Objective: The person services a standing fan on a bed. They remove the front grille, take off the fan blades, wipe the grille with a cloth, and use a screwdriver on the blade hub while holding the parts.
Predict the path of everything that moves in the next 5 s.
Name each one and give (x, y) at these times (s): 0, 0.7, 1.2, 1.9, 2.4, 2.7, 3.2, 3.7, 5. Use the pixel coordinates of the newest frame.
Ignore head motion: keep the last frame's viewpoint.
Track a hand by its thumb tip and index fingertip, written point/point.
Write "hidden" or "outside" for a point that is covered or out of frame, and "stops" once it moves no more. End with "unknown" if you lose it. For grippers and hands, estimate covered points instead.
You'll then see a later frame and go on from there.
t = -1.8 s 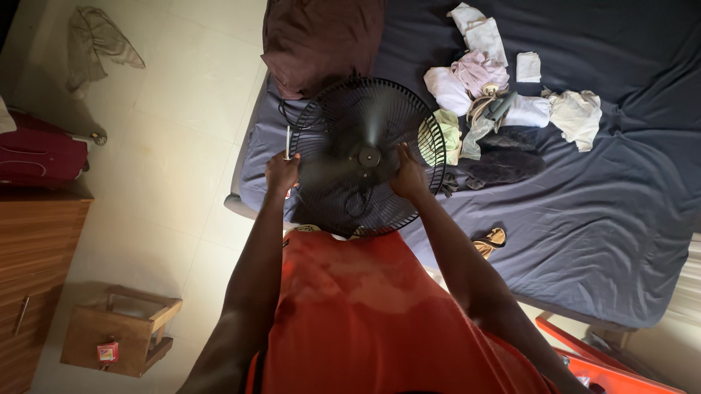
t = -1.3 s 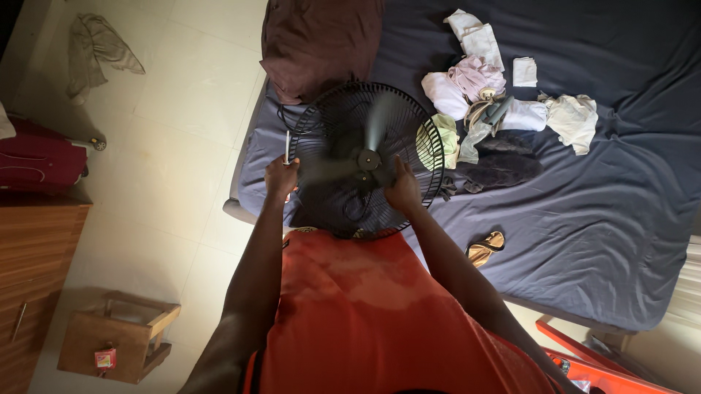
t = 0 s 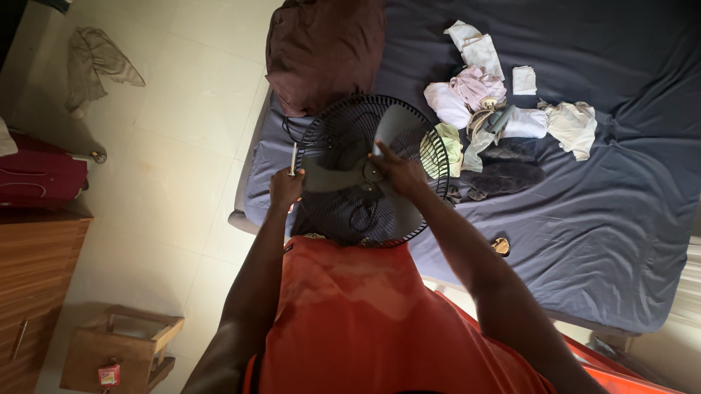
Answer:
black hub cap nut: hidden hidden hidden (397, 205) (386, 182) (377, 176) stops
right hand: (393, 174)/(369, 155) (379, 222)/(370, 204) (359, 222)/(356, 213) (385, 211)/(395, 196) (385, 190)/(388, 177) (383, 180)/(378, 170) (382, 182)/(375, 173) (379, 180)/(377, 172) (375, 178)/(389, 176)

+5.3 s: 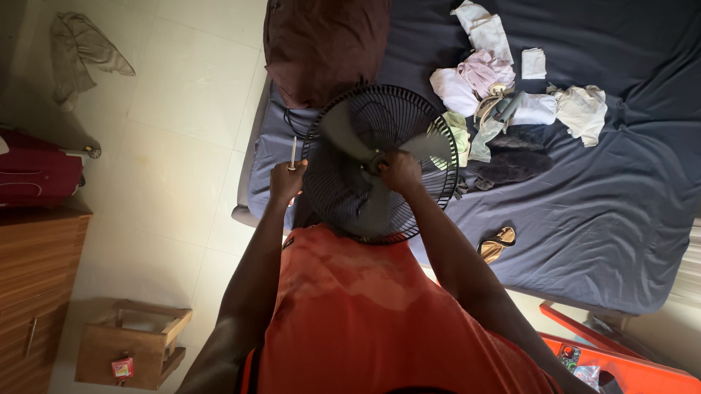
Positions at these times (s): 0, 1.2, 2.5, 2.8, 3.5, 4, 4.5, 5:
screwdriver: (292, 165) (344, 163) (348, 168) (350, 167) (347, 168) (349, 169) (348, 167) (305, 158)
left hand: (306, 161)/(305, 172) (343, 185)/(337, 170) (345, 185)/(343, 171) (347, 185)/(345, 171) (346, 185)/(342, 174) (344, 185)/(345, 171) (343, 179)/(345, 167) (314, 156)/(303, 147)
right hand: (378, 168)/(386, 165) (368, 163)/(384, 174) (365, 162)/(378, 174) (365, 162)/(384, 168) (364, 160)/(378, 167) (366, 164)/(381, 167) (364, 166)/(377, 165) (379, 167)/(369, 140)

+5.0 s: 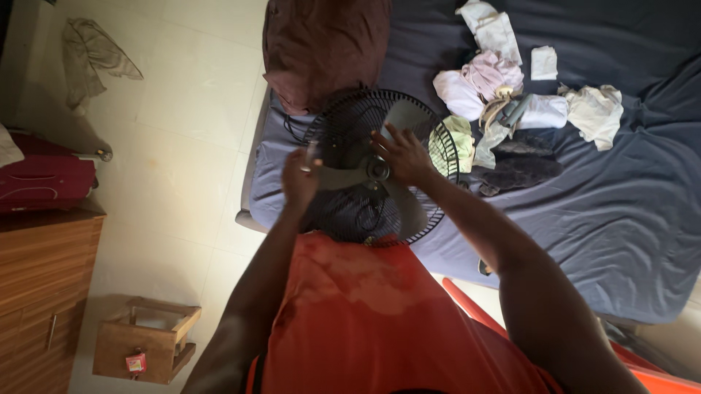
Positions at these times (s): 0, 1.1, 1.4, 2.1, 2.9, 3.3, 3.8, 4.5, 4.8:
screwdriver: (308, 162) (290, 165) (290, 164) (289, 164) (290, 166) (291, 165) (313, 176) (328, 214) (381, 253)
left hand: (317, 160)/(306, 151) (302, 159)/(303, 168) (302, 158)/(303, 165) (301, 157)/(303, 159) (301, 160)/(301, 162) (305, 159)/(298, 153) (330, 177)/(326, 168) (344, 224)/(341, 211) (392, 272)/(393, 250)
right hand: (383, 172)/(373, 144) (393, 194)/(403, 176) (376, 199)/(389, 163) (368, 202)/(376, 174) (357, 200)/(365, 176) (374, 201)/(385, 176) (406, 228)/(428, 214) (407, 246)/(420, 234) (437, 268)/(447, 257)

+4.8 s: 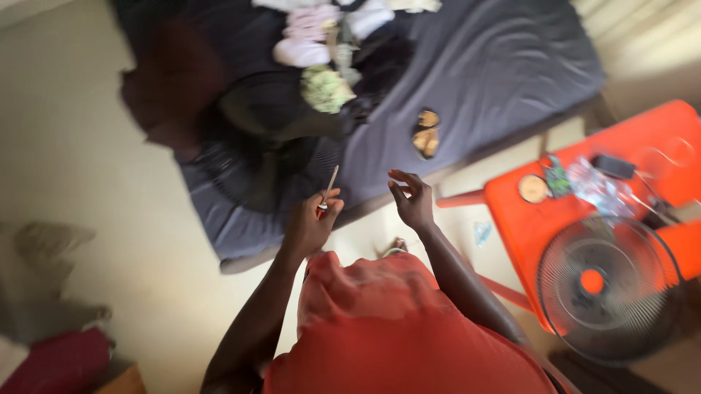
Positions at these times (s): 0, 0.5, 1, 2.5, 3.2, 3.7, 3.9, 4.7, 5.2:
screwdriver: (326, 197) (459, 182) (485, 214) (468, 211) (439, 203) (354, 200) (336, 211) (330, 174) (458, 178)
round wire front grille: (606, 288) (606, 288) (606, 288) (584, 284) (593, 284) stops
small black cloth: (357, 114) (357, 114) (357, 114) (357, 114) (357, 114) (357, 114) (357, 114) (417, 146) (539, 263)
left hand: (342, 202)/(336, 190) (477, 194)/(477, 188) (496, 229)/(494, 225) (479, 223)/(476, 220) (451, 213)/(448, 210) (369, 202)/(367, 201) (352, 209)/(350, 209) (345, 175)/(344, 176) (475, 193)/(470, 191)
right hand: (391, 181)/(392, 169) (498, 216)/(499, 210) (504, 278)/(508, 279) (488, 296)/(489, 292) (471, 259)/(485, 262) (398, 194)/(403, 193) (367, 173)/(369, 167) (406, 164)/(414, 164) (508, 265)/(513, 266)

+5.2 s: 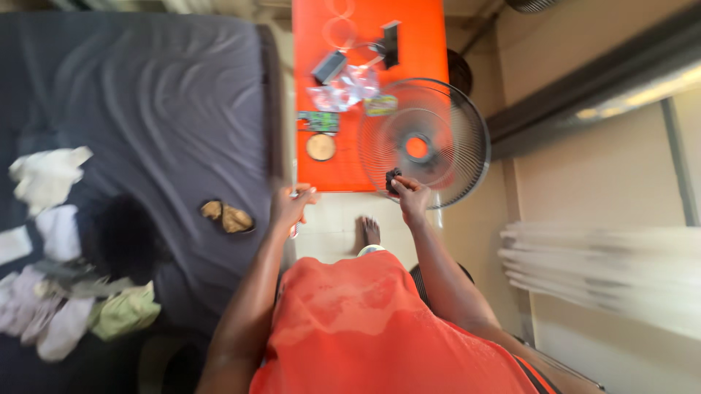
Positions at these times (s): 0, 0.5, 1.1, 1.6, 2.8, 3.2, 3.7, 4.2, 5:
screwdriver: (294, 197) (346, 190) (353, 183) (351, 179) (342, 172) (334, 173) (329, 177) (322, 179) (317, 186)
round wire front grille: (424, 143) (419, 145) (433, 146) (429, 143) (427, 137) (419, 138) (416, 138) (408, 134) (400, 136)
small black cloth: (393, 181) (428, 183) (412, 146) (399, 148) (429, 161) (399, 181) (404, 167) (416, 148) (401, 178)
left hand: (313, 189)/(311, 189) (360, 189)/(348, 185) (360, 185)/(349, 174) (358, 184)/(347, 174) (349, 175)/(343, 167) (340, 172)/(334, 170) (338, 178)/(329, 173) (329, 179)/(316, 162) (323, 186)/(315, 176)
right hand: (391, 180)/(394, 176) (412, 193)/(411, 186) (393, 171)/(384, 159) (383, 168)/(377, 161) (414, 177)/(405, 170) (384, 205)/(372, 195) (385, 197)/(376, 182) (393, 175)/(389, 165) (389, 205)/(378, 198)

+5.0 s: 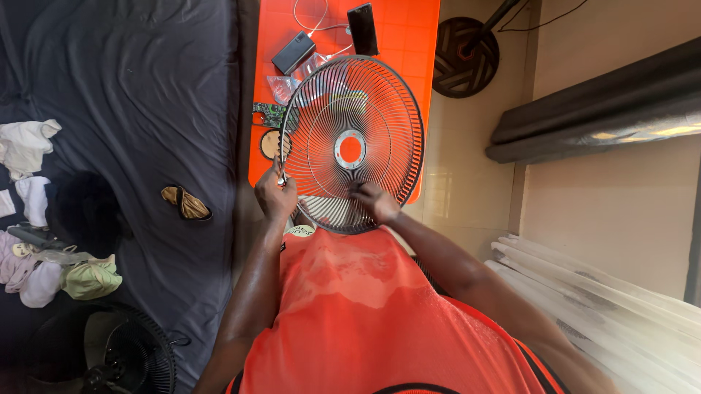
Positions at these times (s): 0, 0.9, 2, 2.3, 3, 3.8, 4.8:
screwdriver: (283, 177) (287, 185) (302, 176) (307, 176) (311, 171) (316, 168) (320, 164)
round wire front grille: (352, 146) (354, 146) (370, 145) (375, 148) (382, 147) (387, 145) (391, 146)
small black cloth: (356, 188) (396, 162) (385, 138) (377, 135) (386, 126) (375, 151) (358, 159)
left hand: (289, 178)/(282, 166) (292, 184)/(285, 168) (306, 175)/(302, 159) (312, 175)/(306, 153) (315, 171)/(311, 151) (320, 168)/(315, 142) (323, 164)/(320, 148)
right hand: (362, 203)/(351, 194) (389, 156)/(395, 148) (387, 138)/(385, 131) (373, 135)/(370, 128) (382, 122)/(384, 119) (375, 150)/(383, 145) (361, 168)/(355, 158)

